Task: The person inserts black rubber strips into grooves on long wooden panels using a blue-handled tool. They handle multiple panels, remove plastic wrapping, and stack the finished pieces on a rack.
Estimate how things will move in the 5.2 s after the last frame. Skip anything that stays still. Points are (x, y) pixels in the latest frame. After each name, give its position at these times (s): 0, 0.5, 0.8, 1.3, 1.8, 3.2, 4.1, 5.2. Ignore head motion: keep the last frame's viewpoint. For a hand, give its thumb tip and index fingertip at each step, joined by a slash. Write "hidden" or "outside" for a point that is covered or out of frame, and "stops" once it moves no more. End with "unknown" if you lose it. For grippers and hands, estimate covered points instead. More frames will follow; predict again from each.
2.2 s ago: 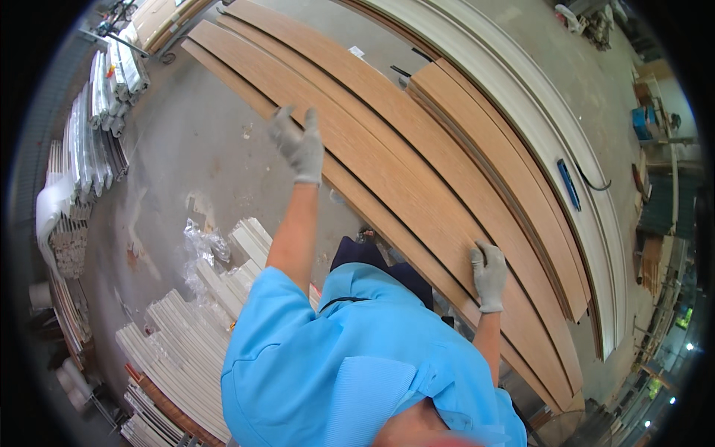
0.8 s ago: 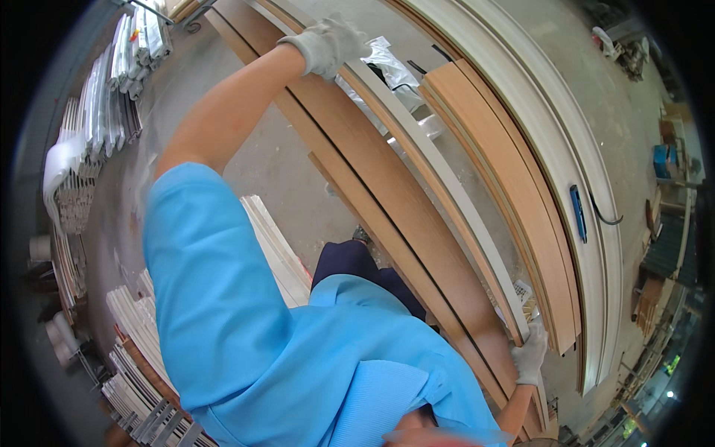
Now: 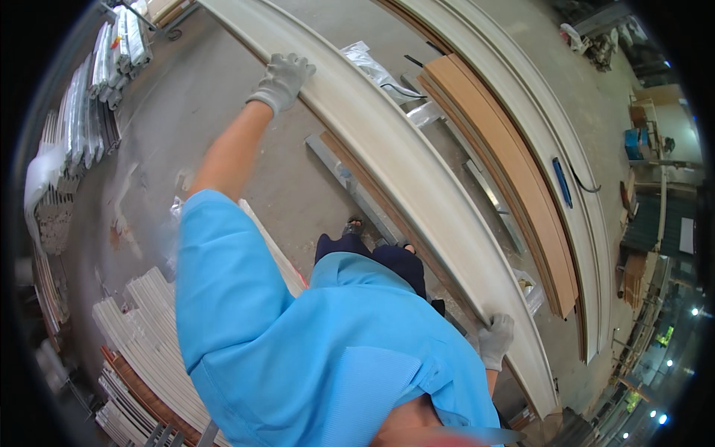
long panel with white and wood-grain faces: (411, 184) (451, 237) (473, 280) (465, 270) (469, 275) (468, 280) (456, 271) (400, 163)
left hand: (292, 81)/(305, 69) (429, 171)/(419, 160) (457, 210)/(446, 194) (459, 212)/(449, 194) (432, 175)/(431, 160) (510, 267)/(484, 259) (465, 237)/(459, 221) (459, 212)/(433, 182)
right hand: (483, 326)/(493, 321) (506, 321)/(512, 320) (509, 270)/(516, 271) (493, 261)/(494, 278) (494, 275)/(499, 282) (458, 287)/(463, 281) (483, 366)/(483, 357) (497, 268)/(499, 267)

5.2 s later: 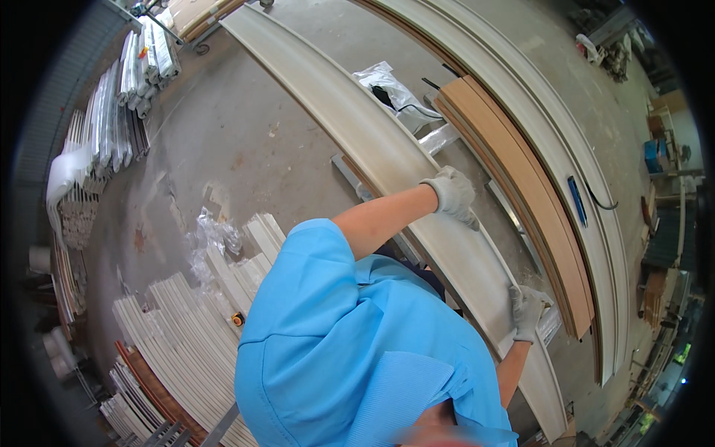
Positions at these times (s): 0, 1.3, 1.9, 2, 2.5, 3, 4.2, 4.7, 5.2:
long panel with white and wood-grain faces: (419, 184) (400, 149) (416, 122) (420, 124) (427, 124) (431, 167) (421, 193) stops
blue-handled tool: (578, 201) (578, 201) (578, 201) (578, 201) (578, 201) (578, 201) (573, 192) (579, 143) (462, 50)
left hand: (474, 232)/(451, 204) (455, 194)/(437, 176) (467, 193)/(452, 175) (467, 192)/(450, 175) (472, 190)/(454, 176) (464, 196)/(455, 184) unknown
right hand: (511, 288)/(514, 288) (516, 284)/(518, 288) (527, 283)/(530, 287) (526, 284)/(528, 287) (531, 285)/(533, 288) (529, 295)/(532, 292) (574, 209)/(581, 207) (579, 161)/(582, 154) (469, 48)/(481, 48)

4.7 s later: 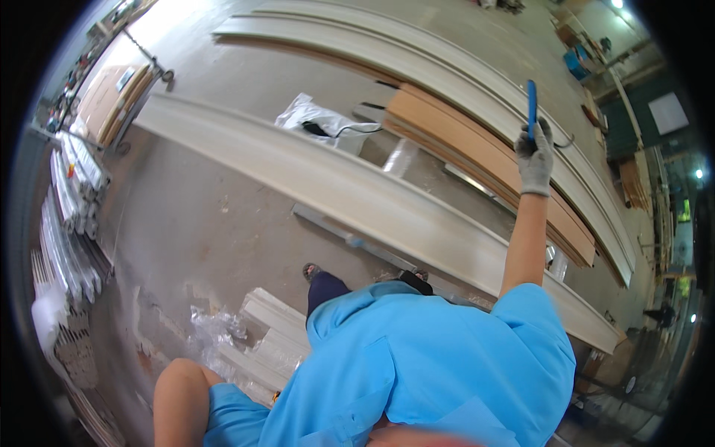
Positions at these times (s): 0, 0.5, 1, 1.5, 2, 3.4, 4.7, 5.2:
blue-handled tool: (532, 110) (399, 64) (270, 39) (195, 61) (209, 57) (220, 63) outside (428, 10)
right hand: (537, 126)/(537, 117) (405, 60)/(413, 54) (274, 15)/(281, 17) (198, 49)/(207, 47) (219, 44)/(223, 48) (233, 50)/(249, 64) outside (427, 9)/(429, 13)

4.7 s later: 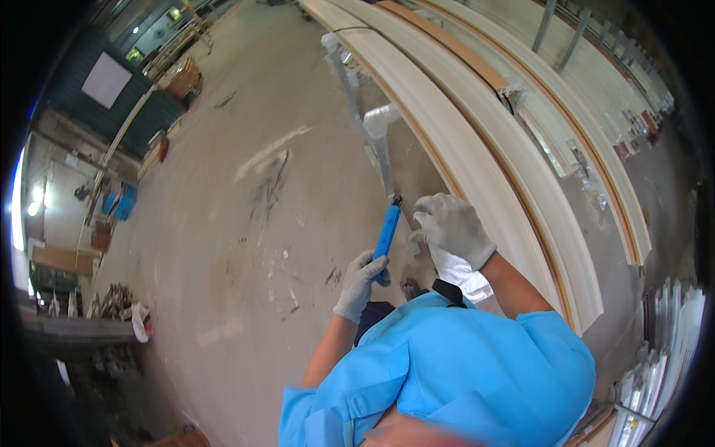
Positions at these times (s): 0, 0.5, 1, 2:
blue-handled tool: (387, 235) (350, 176) (429, 115) (527, 110)
left hand: (388, 259)/(389, 260) (308, 168)/(324, 182) (328, 106)/(336, 116) (378, 3)/(378, 7)
right hand: (410, 240)/(414, 208) (346, 180)/(351, 174) (416, 113)/(424, 118) (519, 107)/(515, 114)

